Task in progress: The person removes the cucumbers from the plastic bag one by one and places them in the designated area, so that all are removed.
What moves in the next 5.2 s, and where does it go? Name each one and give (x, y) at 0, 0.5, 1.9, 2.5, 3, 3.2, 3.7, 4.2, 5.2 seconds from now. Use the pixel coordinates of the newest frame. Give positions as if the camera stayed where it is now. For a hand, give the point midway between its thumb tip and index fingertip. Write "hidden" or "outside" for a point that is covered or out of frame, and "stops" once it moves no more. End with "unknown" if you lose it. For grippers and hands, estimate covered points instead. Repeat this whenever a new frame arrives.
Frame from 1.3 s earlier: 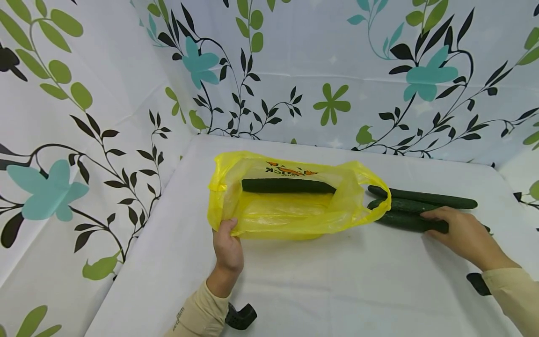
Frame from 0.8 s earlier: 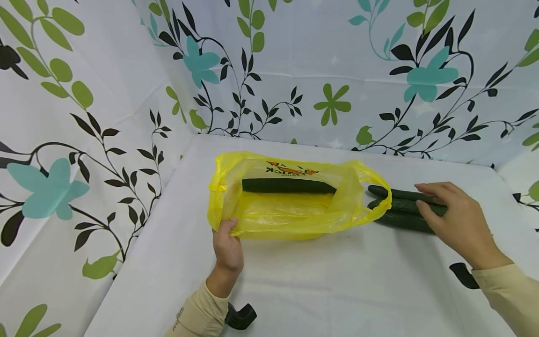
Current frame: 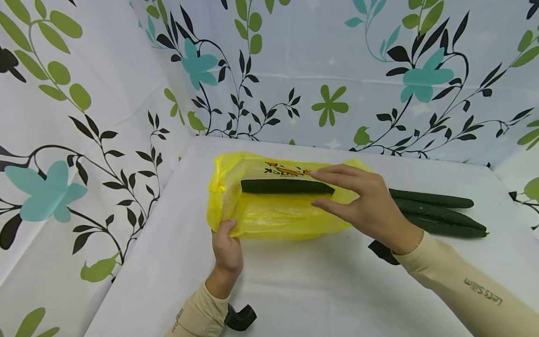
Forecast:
dark green cucumber: (289, 187) (289, 187) (287, 186) (288, 190) (290, 189) (289, 190) (287, 193) (293, 193) (401, 122)
right hand: (309, 191) (273, 182) (276, 186) (280, 190) (282, 191) (283, 191) (285, 194) (290, 194) (357, 148)

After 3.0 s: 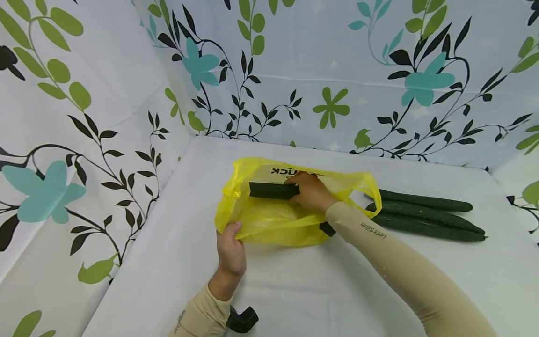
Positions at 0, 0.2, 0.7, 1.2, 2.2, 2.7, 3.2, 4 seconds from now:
dark green cucumber: (291, 191) (290, 192) (288, 195) (295, 195) (408, 126) (441, 121) (472, 140) (447, 194)
left hand: (234, 209) (233, 206) (229, 206) (229, 205) (227, 204) stops
right hand: (283, 192) (284, 192) (286, 196) (292, 196) (362, 151) (407, 144) (438, 156) (443, 199)

